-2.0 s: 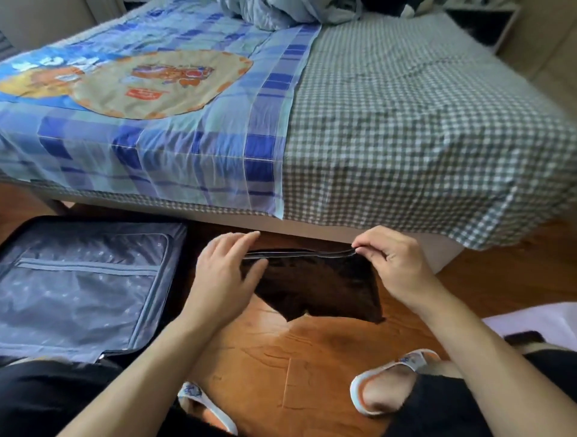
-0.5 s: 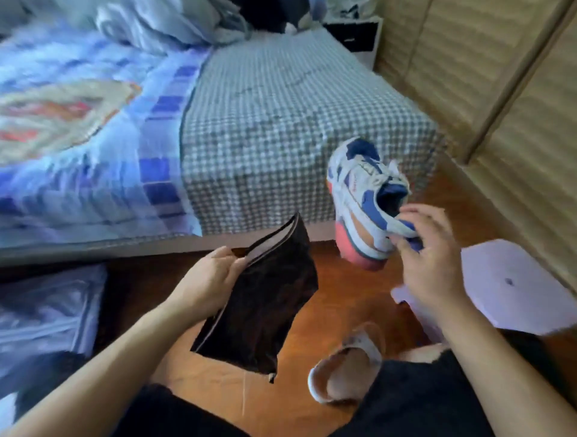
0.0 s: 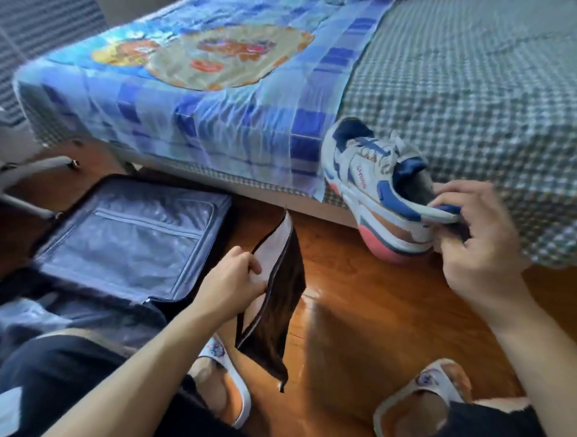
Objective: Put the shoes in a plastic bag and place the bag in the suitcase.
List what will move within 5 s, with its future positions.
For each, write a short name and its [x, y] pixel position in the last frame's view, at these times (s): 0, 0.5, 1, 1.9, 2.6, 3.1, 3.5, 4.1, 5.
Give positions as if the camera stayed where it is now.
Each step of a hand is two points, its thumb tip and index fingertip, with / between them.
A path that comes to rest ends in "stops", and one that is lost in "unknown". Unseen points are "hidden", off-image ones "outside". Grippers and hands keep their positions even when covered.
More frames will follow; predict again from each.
black and clear zip bag: [275, 297] [251, 327] [271, 307] [288, 293] [286, 330] [280, 299] [297, 271] [292, 283] [365, 346]
white and blue sneaker: [383, 194] [350, 278] [369, 338] [373, 351] [371, 306] [374, 351] [347, 333] [311, 312] [356, 317]
left hand: [269, 284]/[260, 275] [261, 320]/[263, 279] [270, 327]/[268, 272] [285, 330]/[312, 285] [302, 322]/[298, 282] [305, 330]/[328, 284] [313, 317]/[352, 275] [308, 320]/[315, 286] [354, 303]/[354, 305]
right hand: [433, 219]/[431, 205] [426, 281]/[414, 270] [417, 325]/[405, 315] [433, 335]/[408, 331] [454, 308]/[454, 303] [415, 327]/[397, 321] [376, 324]/[355, 311] [337, 315]/[331, 300] outside/[548, 339]

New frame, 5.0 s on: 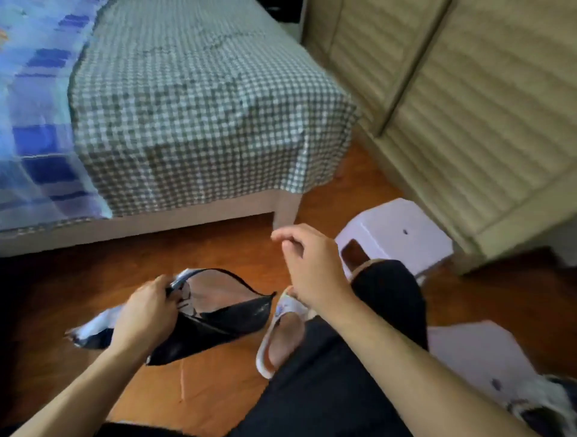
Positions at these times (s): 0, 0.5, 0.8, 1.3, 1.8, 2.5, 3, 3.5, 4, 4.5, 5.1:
black and clear zip bag: [198, 320] [301, 258] [284, 272] [185, 317] [86, 395] [58, 393] [124, 397] [89, 339] [64, 376] [161, 372] [169, 367]
white and blue sneaker: [180, 302] [295, 245] [271, 261] [159, 321] [89, 382] [134, 364] [132, 364] [135, 361] [138, 355] [143, 389] [162, 382]
white and blue sneaker: [545, 405] outside [559, 380] [218, 211] [131, 336] [158, 358] [146, 352] [159, 349] [172, 342] [191, 357] [187, 336]
left hand: [173, 292]/[173, 294] [283, 239]/[282, 239] [261, 250]/[261, 251] [137, 312]/[141, 312] [70, 380]/[81, 378] [116, 353]/[133, 327] [113, 352]/[119, 330] [118, 346]/[134, 329] [117, 358]/[132, 330] [194, 385]/[179, 388] [235, 321]/[228, 322]
right hand: [291, 240]/[272, 235] [508, 435]/[547, 429] [533, 390]/[553, 370] [268, 209]/[269, 196] [197, 291]/[189, 283] [188, 336]/[173, 337] [187, 372]/[178, 383] [182, 316]/[170, 315] [180, 331]/[187, 319] [246, 352]/[235, 354] [254, 357]/[243, 346]

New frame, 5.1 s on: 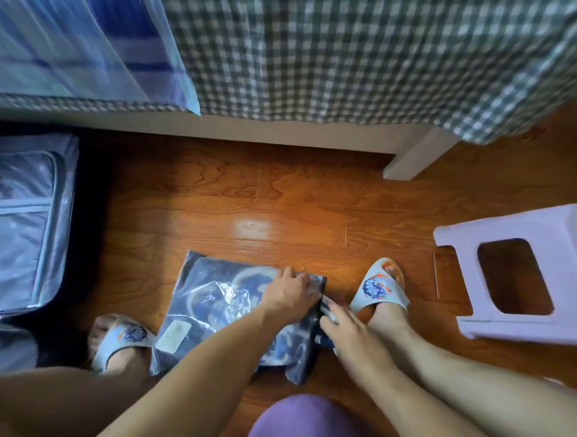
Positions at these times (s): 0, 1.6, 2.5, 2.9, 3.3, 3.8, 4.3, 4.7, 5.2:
black and clear zip bag: [234, 311] [223, 295] [237, 300] [227, 297] [236, 285] [227, 290] [208, 320] [186, 330] [187, 320]
white and blue sneaker: [225, 324] [207, 315] [189, 316] [183, 296] [193, 299] [205, 303] [177, 302] [167, 304] [143, 303]
white and blue sneaker: [261, 293] [247, 272] [247, 293] [240, 281] [247, 290] [254, 295] [227, 328] [195, 352] [206, 292]
left hand: [317, 290]/[306, 284] [158, 358]/[150, 394] [140, 314]/[146, 347] [129, 296]/[132, 319] [152, 297]/[159, 314] [173, 306]/[178, 321] [128, 306]/[119, 316] [126, 301]/[125, 314] [19, 316]/[10, 338]
right hand: [330, 345]/[322, 328] [299, 205]/[293, 213] [329, 276]/[328, 278] [327, 264]/[321, 269] [324, 242]/[328, 240] [281, 276]/[263, 247] [292, 354]/[279, 274] [251, 428]/[262, 357] [299, 292]/[294, 303]

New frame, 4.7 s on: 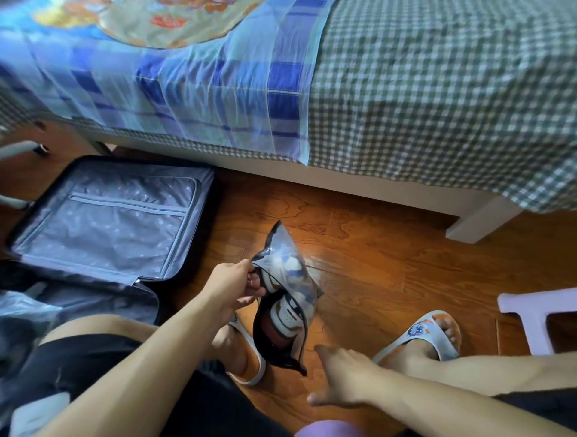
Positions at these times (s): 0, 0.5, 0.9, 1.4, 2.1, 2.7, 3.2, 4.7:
black and clear zip bag: [284, 297] [289, 287] [310, 315] [309, 313] [354, 281] [384, 273] [352, 250] [17, 325]
white and blue sneaker: [270, 281] [262, 272] [284, 293] [285, 293] [334, 261] hidden hidden [16, 363]
white and blue sneaker: [287, 314] [304, 272] [317, 288] [316, 286] [355, 257] hidden hidden outside
left hand: [251, 269]/[253, 274] [201, 259]/[192, 272] [230, 294]/[227, 296] [229, 294]/[243, 285] [326, 249]/[327, 214] [345, 227]/[347, 228] [247, 263]/[249, 259] outside
right hand: [308, 399]/[321, 352] [367, 288]/[361, 296] [387, 301]/[358, 293] [381, 291]/[381, 290] [376, 246]/[371, 242] [410, 210]/[406, 219] [435, 187]/[430, 193] outside

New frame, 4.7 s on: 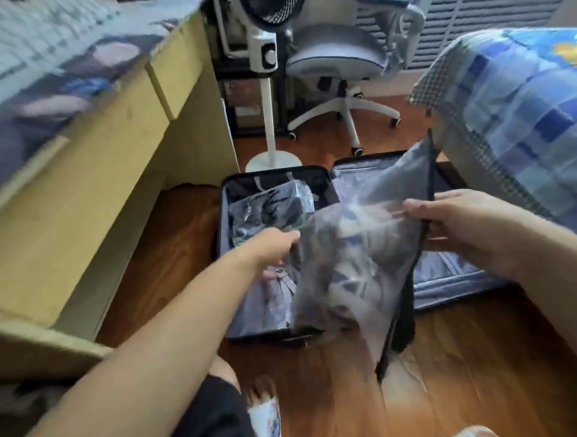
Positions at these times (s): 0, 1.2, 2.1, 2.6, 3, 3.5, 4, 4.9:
black and clear zip bag: [365, 261] [360, 233] [294, 270] stops
white and blue sneaker: [356, 293] [337, 243] [295, 273] stops
white and blue sneaker: [361, 239] [339, 220] [285, 250] stops
gray strap with ring buckle: [281, 293] [291, 296] [287, 254] [280, 246] [280, 249] [282, 235] [277, 245] [278, 256]
gray strap with round clasp: [272, 180] [272, 180] [272, 180] [272, 180] [277, 191] [273, 162] [272, 185] [273, 188]
left hand: [297, 232]/[295, 247] [284, 267]/[289, 266] [281, 229]/[282, 234] [279, 227]/[275, 231] [279, 231]/[275, 235] [277, 212]/[279, 220] [269, 228]/[272, 231] [272, 237]/[273, 243]
right hand: [397, 207]/[393, 220] [394, 209]/[385, 214] [284, 183]/[286, 175] [303, 191]/[304, 194] [300, 211]/[304, 212] [286, 157]/[280, 154] [293, 208]/[288, 207] [284, 194]/[287, 197]

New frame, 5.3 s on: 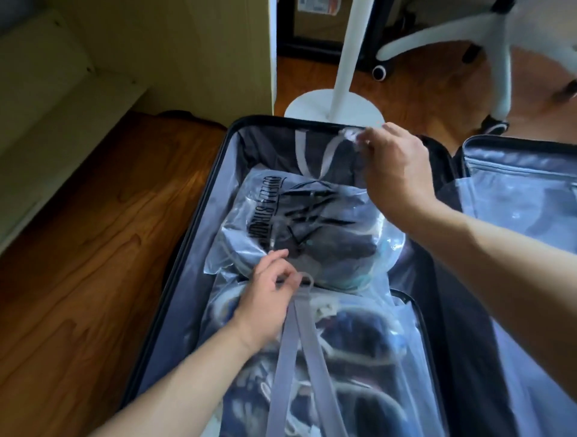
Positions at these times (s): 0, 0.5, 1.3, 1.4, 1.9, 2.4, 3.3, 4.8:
black suitcase with gray lining: [424, 284] [424, 284] [424, 284] [424, 284] [424, 284] [424, 284] [395, 284] [390, 313]
gray strap with ring buckle: [301, 347] [320, 350] [320, 362] [322, 367] [334, 376] [342, 382] [309, 390] [309, 390]
gray strap with round clasp: [326, 155] [350, 174] [351, 203] [345, 201] [342, 207] [349, 207] [376, 235] [376, 235]
left hand: [297, 274]/[297, 285] [310, 276]/[321, 286] [318, 269]/[327, 284] [320, 279]/[335, 285] [340, 281]/[309, 296] [354, 283]/[331, 280] outside outside
right hand: [373, 156]/[361, 138] [391, 223]/[373, 212] [363, 252]/[357, 246] [350, 256]/[345, 252] [342, 272]/[317, 268] [358, 268]/[346, 255] outside unknown

